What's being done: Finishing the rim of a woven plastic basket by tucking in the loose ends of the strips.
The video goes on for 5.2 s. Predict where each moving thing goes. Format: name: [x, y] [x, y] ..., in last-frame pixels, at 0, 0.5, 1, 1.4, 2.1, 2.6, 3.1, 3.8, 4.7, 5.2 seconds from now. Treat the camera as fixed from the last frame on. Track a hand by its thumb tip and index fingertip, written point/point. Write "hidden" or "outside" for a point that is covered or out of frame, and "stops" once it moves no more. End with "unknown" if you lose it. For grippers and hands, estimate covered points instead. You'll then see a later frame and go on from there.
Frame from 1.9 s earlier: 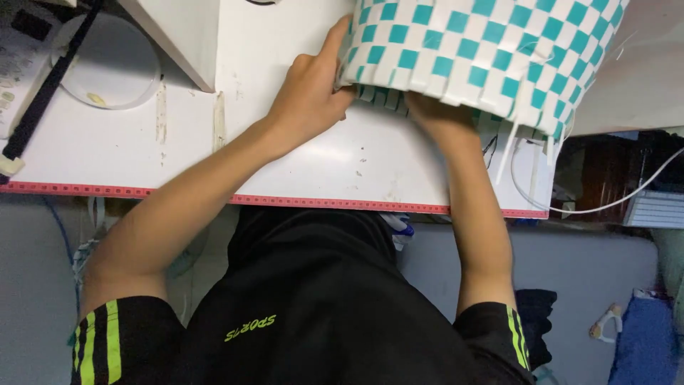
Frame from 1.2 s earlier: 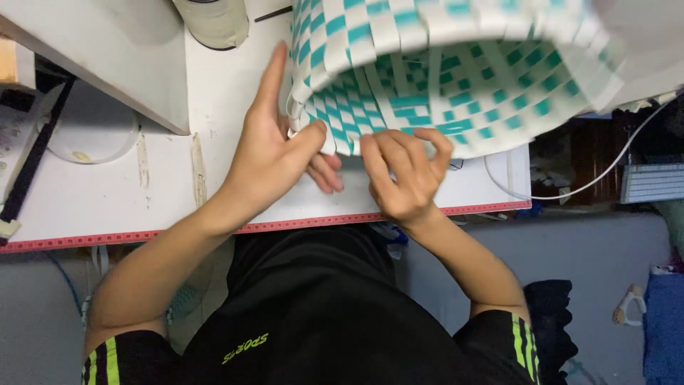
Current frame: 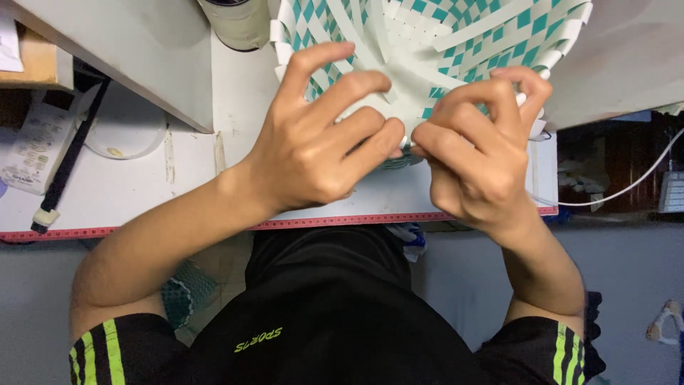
left hand: [406, 120]/[385, 127] [360, 105]/[363, 142] [398, 113]/[351, 126] [401, 118]/[355, 122] [415, 142]/[410, 120] [423, 100]/[393, 103] [431, 82]/[395, 93] [432, 64]/[398, 73] [435, 51]/[417, 56] [437, 51]/[413, 56]
right hand: [444, 121]/[421, 142] [425, 136]/[428, 122] [439, 105]/[449, 128] [428, 114]/[435, 105] [421, 142]/[425, 160] [419, 135]/[421, 155] [423, 130]/[434, 140] [448, 108]/[433, 113] [456, 95]/[432, 109] [415, 104]/[443, 90]

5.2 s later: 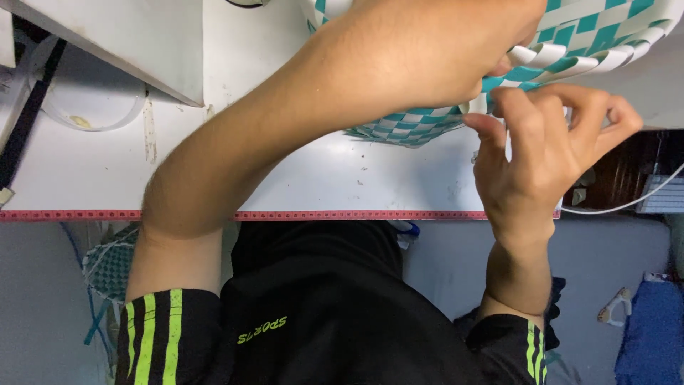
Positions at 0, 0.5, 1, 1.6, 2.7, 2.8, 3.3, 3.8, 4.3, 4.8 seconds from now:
teal and white woven basket: [481, 51] [473, 53] [470, 52] [470, 49] [502, 48] [501, 48] [503, 38] [505, 45] [506, 52] [499, 55]
left hand: [491, 43]/[468, 49] [478, 42]/[489, 41] [496, 41]/[494, 39] [478, 45]/[484, 45] [483, 88]/[492, 103] [486, 86]/[506, 109] [458, 72]/[500, 107] unknown
right hand: [467, 112]/[498, 96] [488, 65]/[516, 51] [487, 72]/[491, 99] [463, 107]/[461, 99] [466, 146]/[639, 107] [466, 112]/[591, 69] [537, 74]/[554, 84] [383, 150]/[393, 150] [420, 128]/[420, 131] [438, 136]/[443, 140]

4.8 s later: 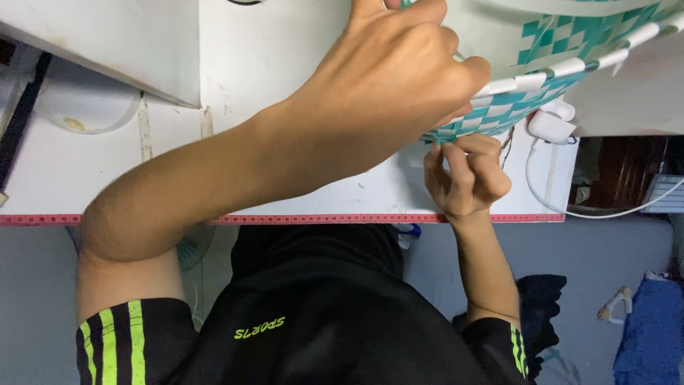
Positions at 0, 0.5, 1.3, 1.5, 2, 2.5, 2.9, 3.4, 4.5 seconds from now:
teal and white woven basket: [508, 59] [505, 60] [504, 52] [504, 54] [518, 62] [551, 60] [559, 59] [555, 63] [543, 67]
left hand: [395, 75]/[420, 99] [453, 81]/[416, 96] [394, 74]/[421, 110] [388, 73]/[420, 116] [470, 74]/[462, 90] [603, 29]/[646, 17] [595, 19]/[593, 54] [582, 44]/[577, 83] [568, 55]/[560, 84]
right hand: [441, 141]/[447, 145] [452, 138]/[452, 140] [471, 119]/[463, 134] [454, 136]/[508, 120] [458, 134]/[600, 88] [445, 128]/[606, 124] [478, 146]/[499, 144] [488, 131]/[477, 140] [487, 142]/[483, 141]

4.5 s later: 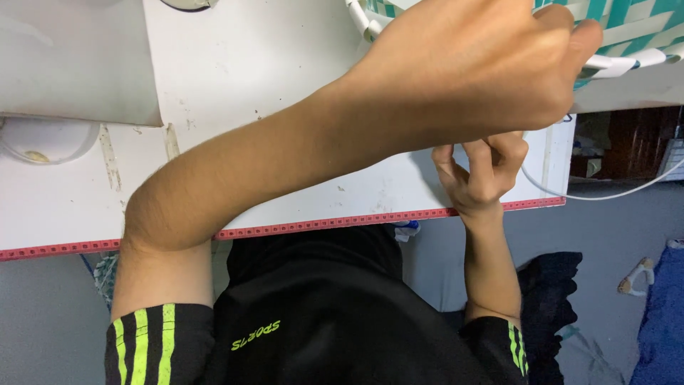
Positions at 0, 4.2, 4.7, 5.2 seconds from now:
teal and white woven basket: [513, 48] [447, 40] [466, 42] [487, 39]
right hand: [467, 132]/[460, 132] [440, 119]/[565, 32] [440, 112]/[554, 42] [412, 121]/[539, 55]

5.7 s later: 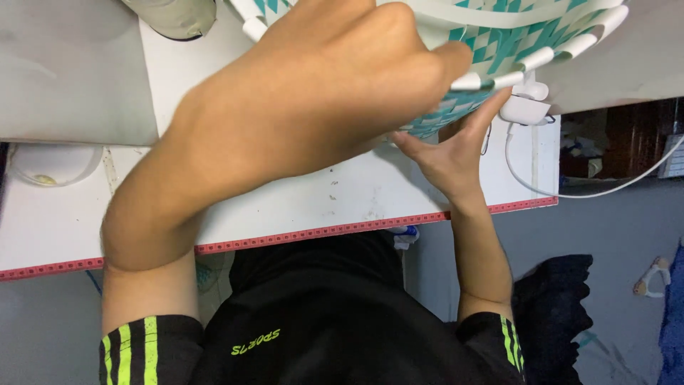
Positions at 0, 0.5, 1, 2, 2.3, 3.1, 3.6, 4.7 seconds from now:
teal and white woven basket: [438, 48] [438, 50] [444, 53] [438, 57] [440, 57] [435, 56] [415, 64] [403, 53]
left hand: [378, 62]/[383, 81] [401, 79]/[409, 85] [421, 127]/[378, 103] [436, 72]/[409, 81] [453, 71]/[407, 78] [524, 102]/[489, 96] [480, 101]/[498, 78] [476, 87]/[534, 53]
right hand: [394, 127]/[502, 62] [413, 129]/[512, 60] [419, 141]/[500, 55] [405, 120]/[515, 55] [422, 137]/[528, 56] [468, 123]/[501, 63] [446, 115]/[514, 47] [417, 139]/[500, 67]

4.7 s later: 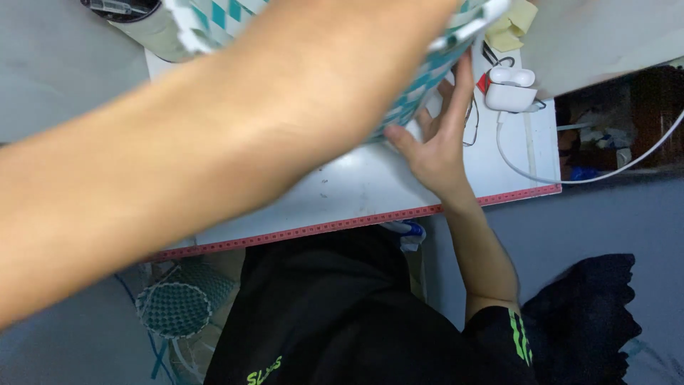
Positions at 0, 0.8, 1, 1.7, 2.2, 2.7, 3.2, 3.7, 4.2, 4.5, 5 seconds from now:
teal and white woven basket: [353, 43] [320, 46] [318, 49] [316, 43] [309, 39] [326, 36] [337, 34] [331, 37] [355, 33] [355, 38] [354, 41]
left hand: [403, 60]/[451, 22] [345, 78]/[270, 95] [348, 86]/[274, 98] [340, 72]/[310, 92] [322, 68]/[304, 99] [332, 70]/[283, 95] [334, 66]/[317, 81] [328, 56]/[308, 82] [334, 60]/[297, 79] [329, 50]/[291, 78] [327, 39]/[273, 69]
right hand: [388, 126]/[463, 49] [382, 81]/[367, 21] [365, 36]/[351, 28] [331, 48]/[323, 47] [333, 61]/[339, 54] [354, 80]/[354, 77] [368, 57]/[349, 58] [449, 30]/[423, 64] [357, 165]/[392, 153] [348, 121]/[362, 127] [346, 130]/[353, 145]

